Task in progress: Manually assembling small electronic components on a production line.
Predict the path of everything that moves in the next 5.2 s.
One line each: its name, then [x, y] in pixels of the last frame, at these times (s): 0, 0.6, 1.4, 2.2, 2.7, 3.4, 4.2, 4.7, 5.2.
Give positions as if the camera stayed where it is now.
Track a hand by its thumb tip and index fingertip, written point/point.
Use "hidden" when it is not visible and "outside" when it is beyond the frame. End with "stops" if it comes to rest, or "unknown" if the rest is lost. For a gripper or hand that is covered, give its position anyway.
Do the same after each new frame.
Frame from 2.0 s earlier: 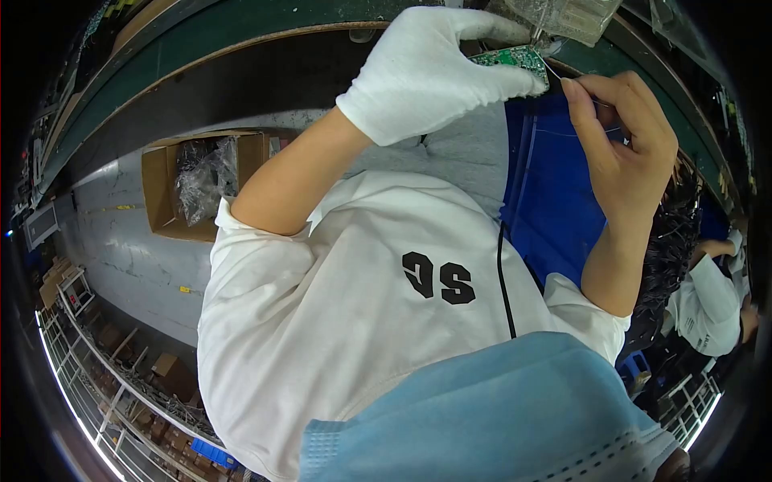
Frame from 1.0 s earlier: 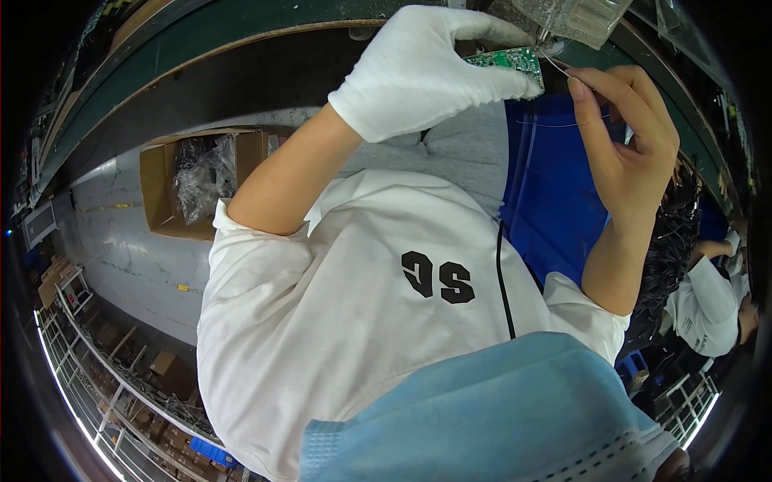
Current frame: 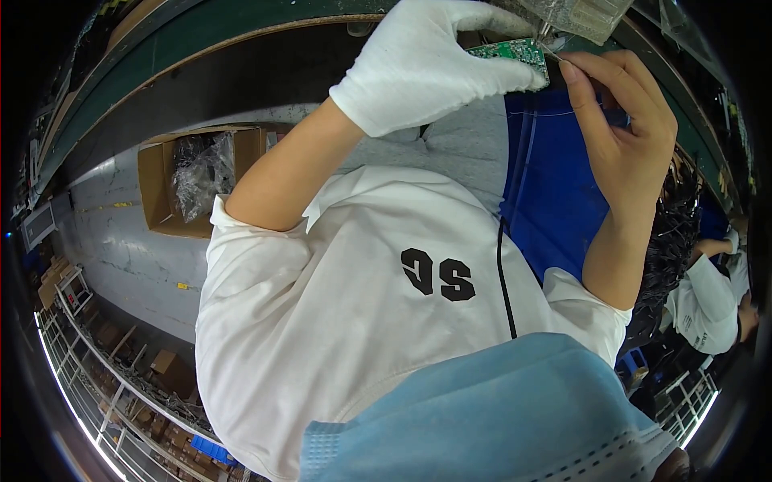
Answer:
green circuit board assembly: [513, 54] [442, 64] hidden hidden hidden hidden hidden hidden hidden
green circuit board assembly: hidden hidden outside hidden [252, 4] [419, 96] [480, 136] [492, 137] [501, 138]
thin silver solder wire: [561, 60] [556, 112] [517, 125] [507, 130] [716, 172] [687, 209] [612, 141] [590, 133] [613, 160]
bundled black cable: hidden hidden hidden hidden hidden [728, 187] [541, 166] [520, 170] [540, 137]
left hand: [532, 78]/[528, 42] [442, 87]/[461, 44] unknown
right hand: [566, 74]/[561, 58] [563, 110]/[555, 109] [507, 134]/[502, 138] [509, 143]/[505, 142] [702, 161]/[703, 162] [748, 196]/[746, 186] [552, 141]/[536, 115] [543, 134]/[514, 141] [546, 136]/[539, 126]

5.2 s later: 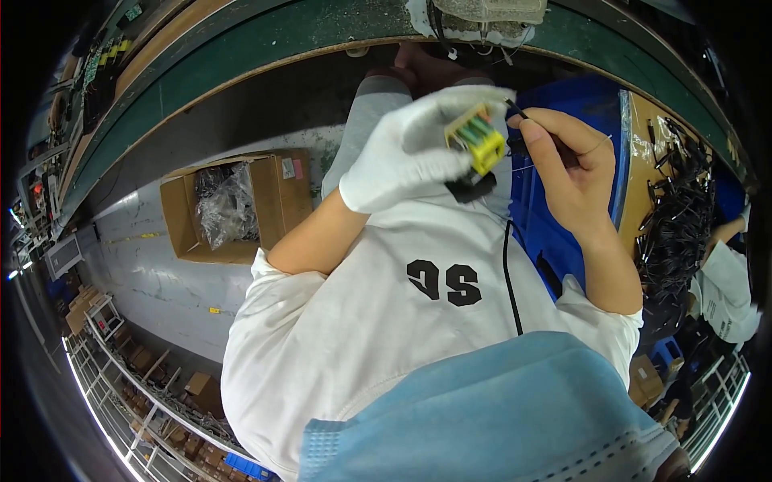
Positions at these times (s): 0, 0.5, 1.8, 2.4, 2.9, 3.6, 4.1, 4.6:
green circuit board assembly: [476, 142] [476, 128] [476, 131] [480, 147] [477, 157] [472, 97] [480, 74] [474, 72]
thin silver solder wire: [597, 145] [593, 163] [547, 165] hidden hidden [557, 174] [550, 149] [545, 134]
bundled black cable: [516, 135] [521, 117] [512, 122] [506, 124] [499, 134] hidden hidden hidden
left hand: [482, 176]/[494, 115] [461, 137]/[464, 94] [463, 154]/[462, 101] [471, 158]/[464, 97] [483, 170]/[486, 92] [480, 92]/[475, 61] [495, 71]/[476, 51] [490, 69]/[480, 47]
right hand: [525, 133]/[516, 123] [529, 140]/[523, 129] [528, 145]/[525, 138] [521, 131]/[510, 114] [518, 143]/[508, 121] [553, 105]/[536, 74] [533, 78]/[538, 69] [526, 66]/[529, 56]

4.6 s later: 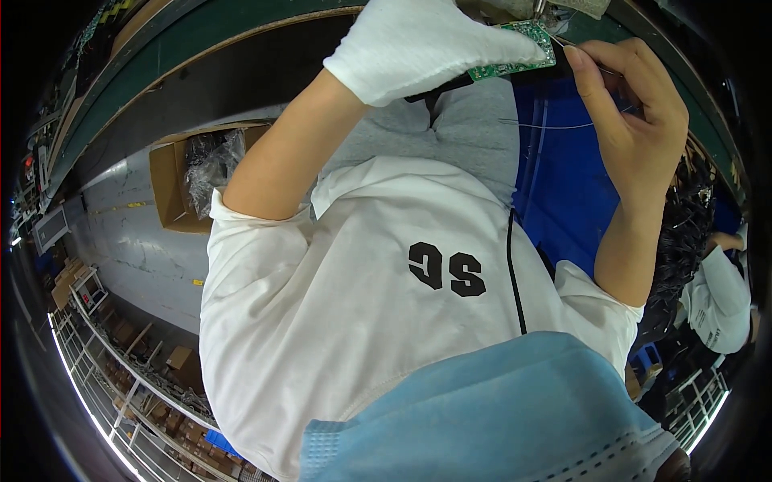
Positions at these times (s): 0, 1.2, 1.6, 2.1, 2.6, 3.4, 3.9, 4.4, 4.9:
green circuit board assembly: [511, 52] [508, 49] [507, 52] [428, 63] hidden hidden hidden hidden hidden
thin silver solder wire: [579, 125] hidden [577, 111] [567, 104] [519, 125] [536, 115] [544, 116] [563, 174] [526, 124]
left hand: [532, 52]/[519, 30] [530, 31]/[525, 16] [532, 30]/[524, 20] [437, 74]/[437, 21] unknown

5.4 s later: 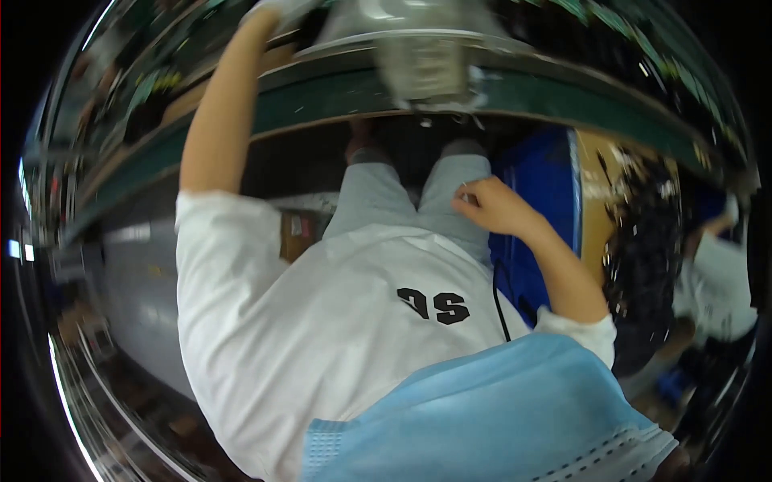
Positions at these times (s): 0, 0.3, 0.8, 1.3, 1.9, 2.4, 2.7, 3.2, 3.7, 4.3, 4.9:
green circuit board assembly: hidden outside [294, 139] [371, 166] [394, 175] [444, 208] [395, 167] [441, 212] [452, 208] [445, 166] [446, 168]
thin silver solder wire: hidden hidden hidden [645, 207] [652, 210] [562, 197] [504, 198] hidden hidden [521, 189] [521, 192]
bundled black cable: hidden hidden [624, 148] [655, 158] [705, 176] [567, 145] [436, 175] [427, 179] [447, 159] [473, 147] [472, 148]
left hand: outside [237, 0]/outside [300, 139]/[292, 111] [372, 170]/[377, 156] [400, 181]/[401, 166] [424, 206]/[461, 197] [376, 169]/[410, 152] [435, 237]/[444, 204] [452, 230]/[458, 192] [446, 192]/[434, 145] [448, 195]/[433, 147]
right hand: [462, 204]/[465, 202] [596, 132]/[596, 126] [634, 159]/[636, 150] [686, 154]/[684, 165] [727, 181]/[724, 182] [640, 155]/[622, 143] [488, 191]/[481, 192] [442, 171]/[431, 156] [451, 165]/[448, 158] [479, 157]/[477, 146] [480, 160]/[476, 148]

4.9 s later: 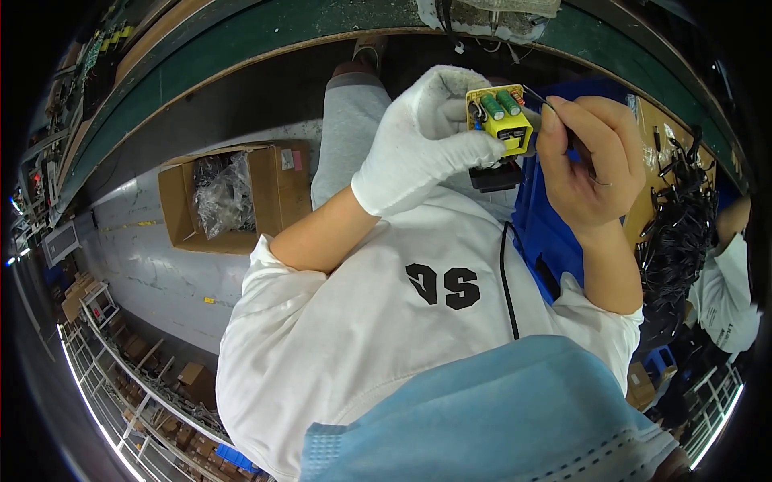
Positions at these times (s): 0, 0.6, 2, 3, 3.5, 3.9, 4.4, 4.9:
green circuit board assembly: [499, 120] [488, 114] [491, 117] [490, 72] [488, 67] [490, 66] [486, 66] [479, 70]
thin silver solder wire: [602, 183] [586, 171] [589, 92] [569, 151] [555, 139] [550, 130] [549, 132] [544, 127]
left hand: [502, 164]/[479, 85] [484, 139]/[469, 75] [492, 117]/[498, 68] [511, 69]/[505, 42] [509, 63]/[498, 33] stops
right hand: [548, 118]/[553, 105] [541, 112]/[544, 104] [520, 102]/[511, 87] [565, 73]/[567, 74] [534, 65]/[546, 56] [527, 59]/[539, 52] [536, 56]/[544, 50] [525, 50]/[533, 41]

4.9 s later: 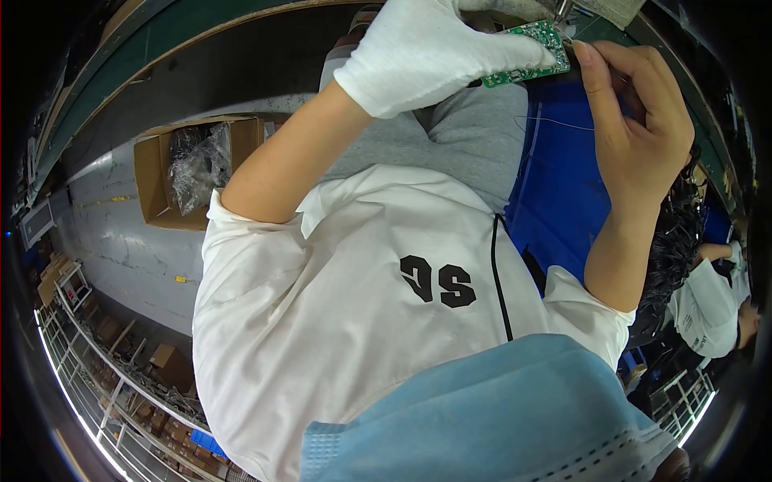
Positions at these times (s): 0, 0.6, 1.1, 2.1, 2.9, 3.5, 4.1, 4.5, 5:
green circuit board assembly: [518, 58] [507, 61] outside hidden hidden hidden hidden hidden hidden
green circuit board assembly: hidden hidden hidden hidden hidden [305, 91] [394, 84] [525, 143] [524, 124]
thin silver solder wire: [581, 128] [576, 156] [568, 160] [557, 166] [666, 254] [717, 154] [718, 229] [715, 197] hidden
bundled black cable: hidden hidden hidden hidden hidden [690, 164] [743, 217] [594, 204] [558, 133]
right hand: [576, 49]/[584, 42] [617, 103]/[598, 85] [514, 180]/[517, 190] [514, 166]/[497, 177] [729, 225]/[713, 233] [705, 142]/[700, 147] unknown

